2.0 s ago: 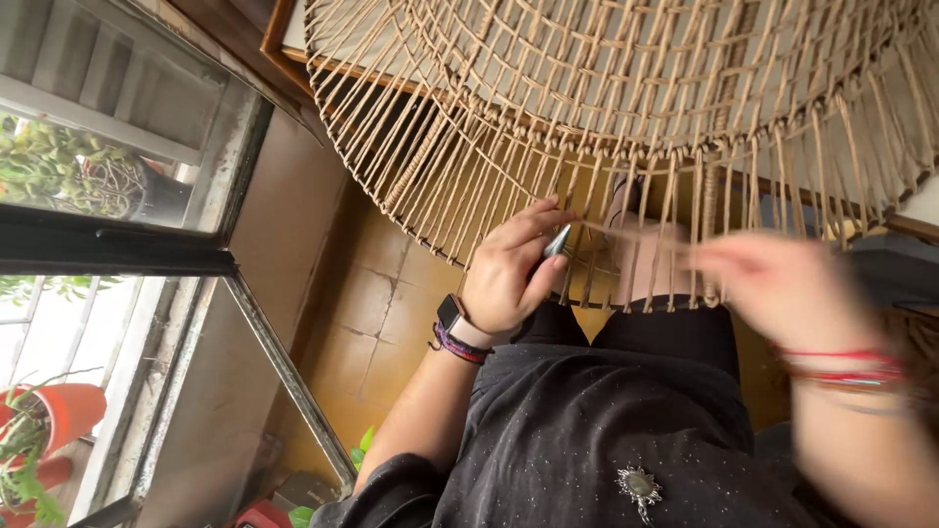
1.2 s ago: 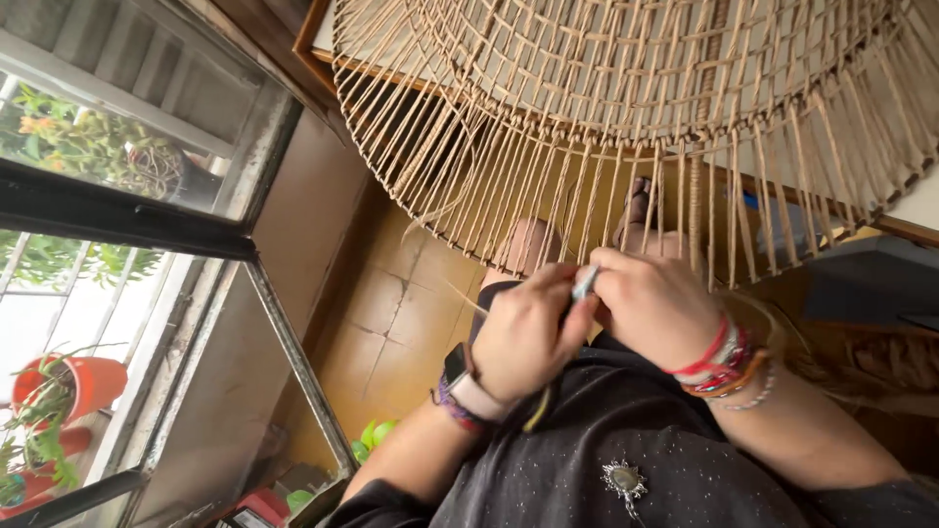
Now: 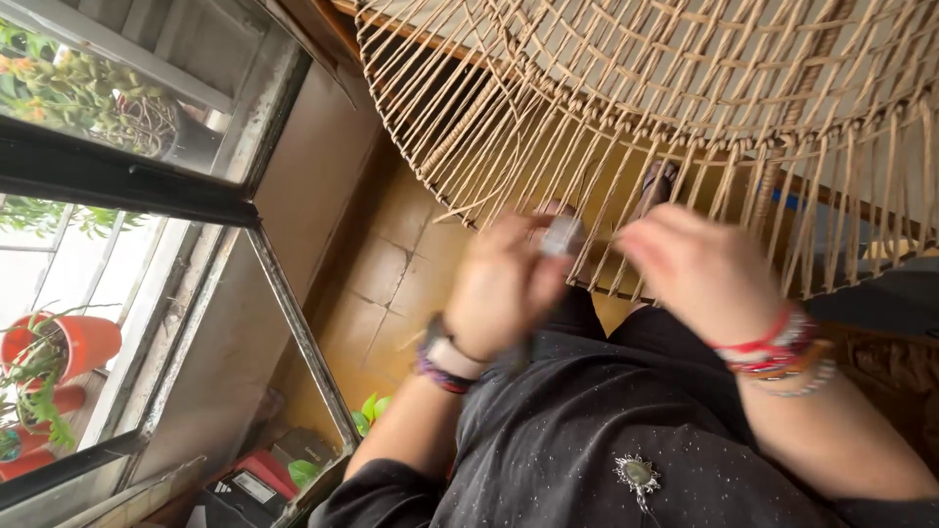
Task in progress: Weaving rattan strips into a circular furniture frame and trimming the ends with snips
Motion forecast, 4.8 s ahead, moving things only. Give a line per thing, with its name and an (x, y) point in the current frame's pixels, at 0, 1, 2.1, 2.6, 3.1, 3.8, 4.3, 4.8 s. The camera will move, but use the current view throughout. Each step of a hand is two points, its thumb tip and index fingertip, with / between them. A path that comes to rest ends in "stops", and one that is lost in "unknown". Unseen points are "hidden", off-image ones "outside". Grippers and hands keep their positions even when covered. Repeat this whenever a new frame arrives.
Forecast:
yellow and black needle-nose pliers: (555, 246) (592, 233) (631, 301) (649, 293) (629, 295) (674, 310) (752, 332) (714, 293)
long rattan strip: (594, 242) (489, 192) (441, 209) (553, 225) (475, 208) (493, 242) (561, 229) (540, 230)
left hand: (564, 256)/(560, 234) (461, 191)/(475, 181) (545, 214)/(532, 215) (533, 207)/(519, 181) (579, 234)/(567, 217) (612, 245)/(598, 235) (705, 277)/(695, 274) (679, 263)/(647, 243)
right hand: (620, 246)/(622, 240) (587, 293)/(563, 276) (646, 357)/(606, 330) (648, 326)/(638, 309) (638, 326)/(607, 327) (689, 343)/(651, 339) (759, 365)/(733, 370) (728, 330)/(699, 320)

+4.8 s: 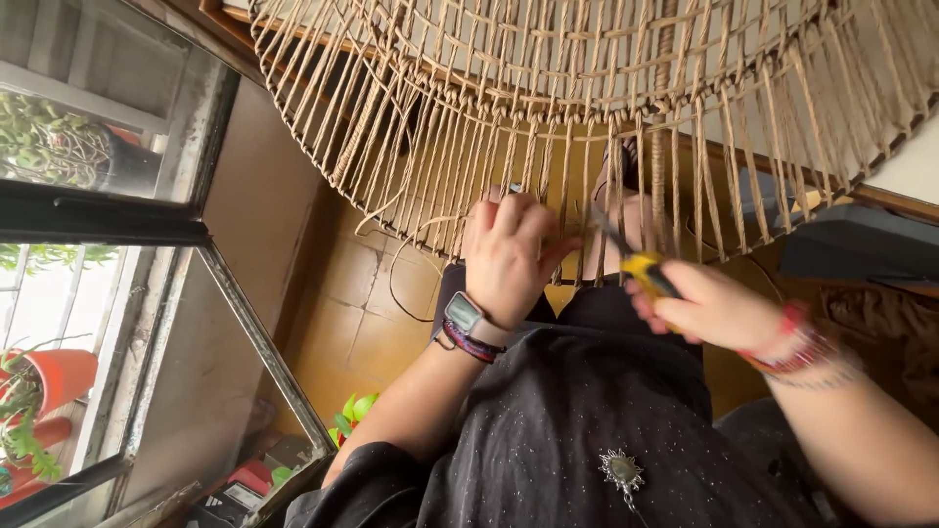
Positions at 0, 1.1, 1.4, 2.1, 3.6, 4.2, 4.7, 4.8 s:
yellow and black needle-nose pliers: (640, 265) (803, 243) (791, 211) (640, 252) (643, 274) (690, 265) (476, 231) (490, 217)
circular woven rattan frame: (587, 81) (587, 81) (584, 50) (607, 48) stops
long rattan strip: (440, 221) (619, 200) (626, 202) (439, 163) (457, 174) (511, 179) (475, 173) (547, 173)
left hand: (580, 241)/(549, 223) (594, 244)/(580, 233) (598, 272)/(587, 212) (568, 233)/(560, 218) (593, 211)/(574, 217) (629, 273)/(623, 197) (481, 216)/(497, 229) (490, 224)/(496, 238)
right hand: (654, 301)/(629, 293) (800, 294)/(793, 272) (800, 239)/(800, 204) (648, 282)/(635, 259) (649, 303)/(618, 302) (704, 298)/(707, 248) (664, 182)/(656, 173) (815, 173)/(811, 177)

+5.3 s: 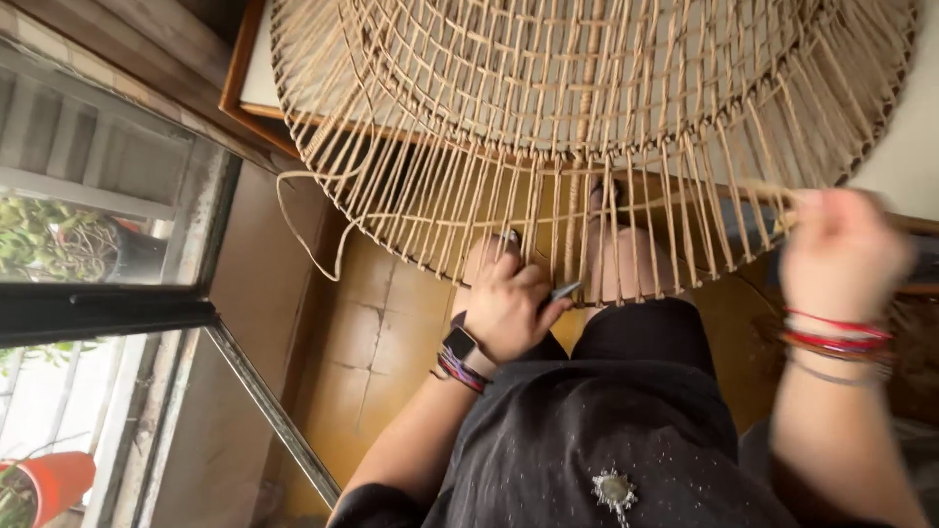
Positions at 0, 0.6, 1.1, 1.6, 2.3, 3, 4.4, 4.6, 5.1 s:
yellow and black needle-nose pliers: (555, 296) (551, 281) (552, 288) (557, 297) (541, 302) (531, 286) (382, 138) (377, 139) (363, 120)
long rattan strip: (558, 217) (534, 219) (576, 215) (541, 218) (554, 217) (555, 201) stops
left hand: (573, 303)/(543, 301) (569, 283)/(550, 281) (568, 293)/(545, 296) (574, 299)/(548, 297) (559, 305)/(541, 297) (548, 287)/(535, 281) (394, 139)/(391, 140) (388, 138)/(387, 134) (372, 124)/(376, 140)
right hand: (813, 194)/(811, 208) (658, 208)/(668, 204) (819, 184)/(830, 204) (667, 218)/(666, 214) (679, 210)/(688, 207) (659, 201)/(699, 231) (672, 183)/(724, 212) (668, 187)/(722, 211) (668, 189)/(724, 212)

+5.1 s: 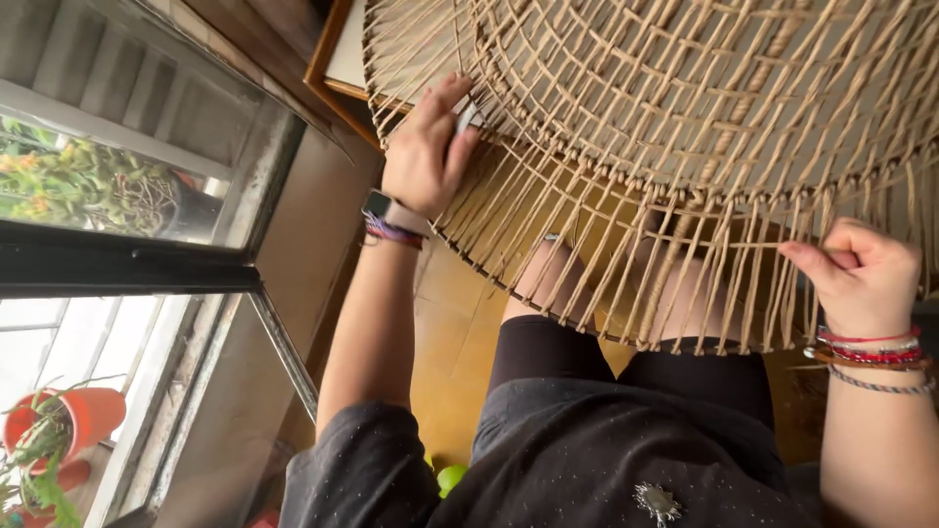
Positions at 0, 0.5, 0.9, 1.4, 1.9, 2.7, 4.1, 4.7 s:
yellow and black needle-nose pliers: (464, 117) (478, 174) (455, 256) (469, 270) (501, 288) (560, 321) (578, 313) (655, 320)
circular woven rattan frame: (660, 132) (660, 132) (660, 132) (688, 118) (694, 105) (672, 128) stops
long rattan strip: (660, 238) (653, 229) (686, 230) (674, 216) (672, 214) (687, 316) (491, 315) (538, 255)
left hand: (476, 125)/(470, 139) (495, 180)/(490, 166) (460, 260)/(478, 253) (425, 232)/(460, 248) (428, 192)/(454, 195) (580, 339)/(567, 338) (572, 272)/(603, 255) (541, 258)/(541, 254)
right hand: (782, 241)/(847, 278) (785, 228)/(853, 271) (850, 247)/(905, 232) (770, 266)/(816, 266) (760, 278)/(775, 304) (811, 331)/(814, 335) (575, 374)/(574, 325) (680, 371)/(635, 354)

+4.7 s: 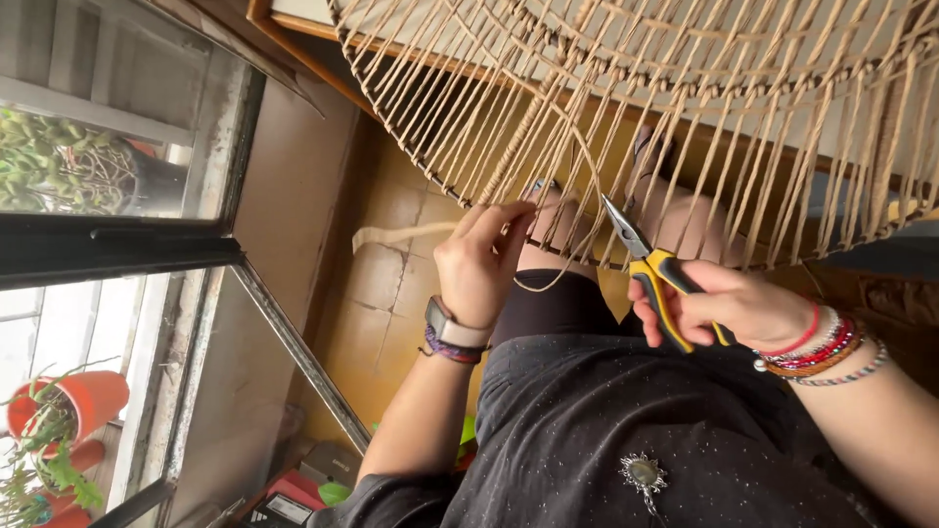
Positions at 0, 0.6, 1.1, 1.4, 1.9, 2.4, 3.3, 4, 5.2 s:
yellow and black needle-nose pliers: (656, 270) (720, 285) (665, 282) (757, 290) (682, 283) (756, 296) (781, 275) (905, 251) (872, 243)
long rattan strip: (528, 211) (595, 214) (600, 215) (641, 220) (521, 247) (506, 246) (570, 221) (732, 198) (660, 208)
left hand: (532, 215)/(531, 210) (527, 209)/(554, 204) (613, 213)/(596, 208) (608, 220)/(602, 204) (642, 224)/(625, 226) (710, 236)/(690, 240) (737, 217)/(720, 223) (779, 216)/(747, 172) (843, 193)/(816, 192)
right hand: (683, 321)/(635, 307) (735, 324)/(747, 317) (675, 319)/(640, 312) (754, 326)/(764, 299) (703, 324)/(666, 315) (782, 342)/(749, 330) (809, 316)/(754, 300) (911, 296)/(879, 298) (895, 274)/(845, 279)

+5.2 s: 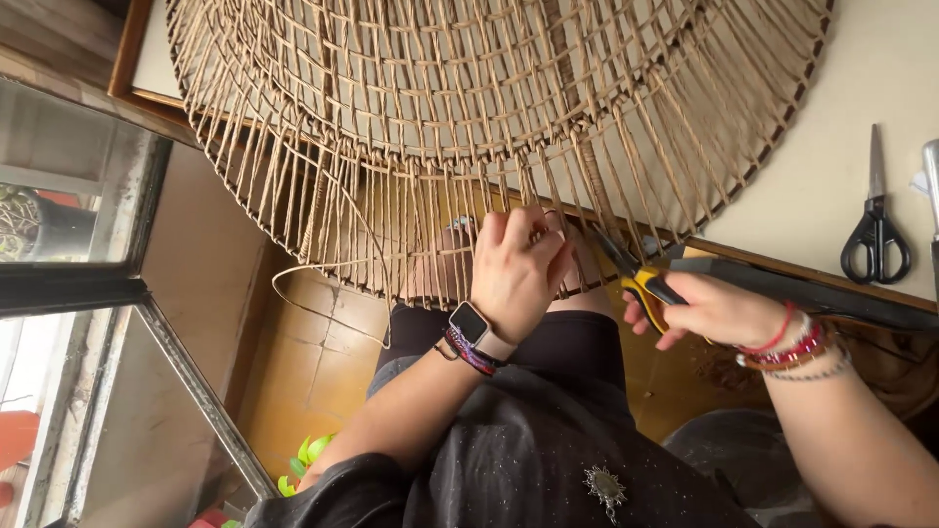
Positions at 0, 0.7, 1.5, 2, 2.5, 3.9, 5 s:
yellow and black needle-nose pliers: (643, 282) (752, 239) (447, 339) (370, 313) (367, 311) (376, 301) (378, 299)
long rattan strip: (425, 255) (578, 211) (465, 249) (419, 234) (457, 236) (492, 223) (459, 217)
left hand: (570, 242)/(556, 241) (572, 252)/(549, 237) (516, 334)/(517, 297) (416, 312)/(431, 292) (425, 313)/(428, 297) (436, 294)/(418, 290) (431, 291)/(427, 285)
right hand: (659, 308)/(626, 314) (737, 269)/(729, 252) (616, 224)/(627, 177) (557, 275)/(587, 280) (693, 253)/(717, 234) (668, 214)/(651, 222) (551, 213)/(558, 239)

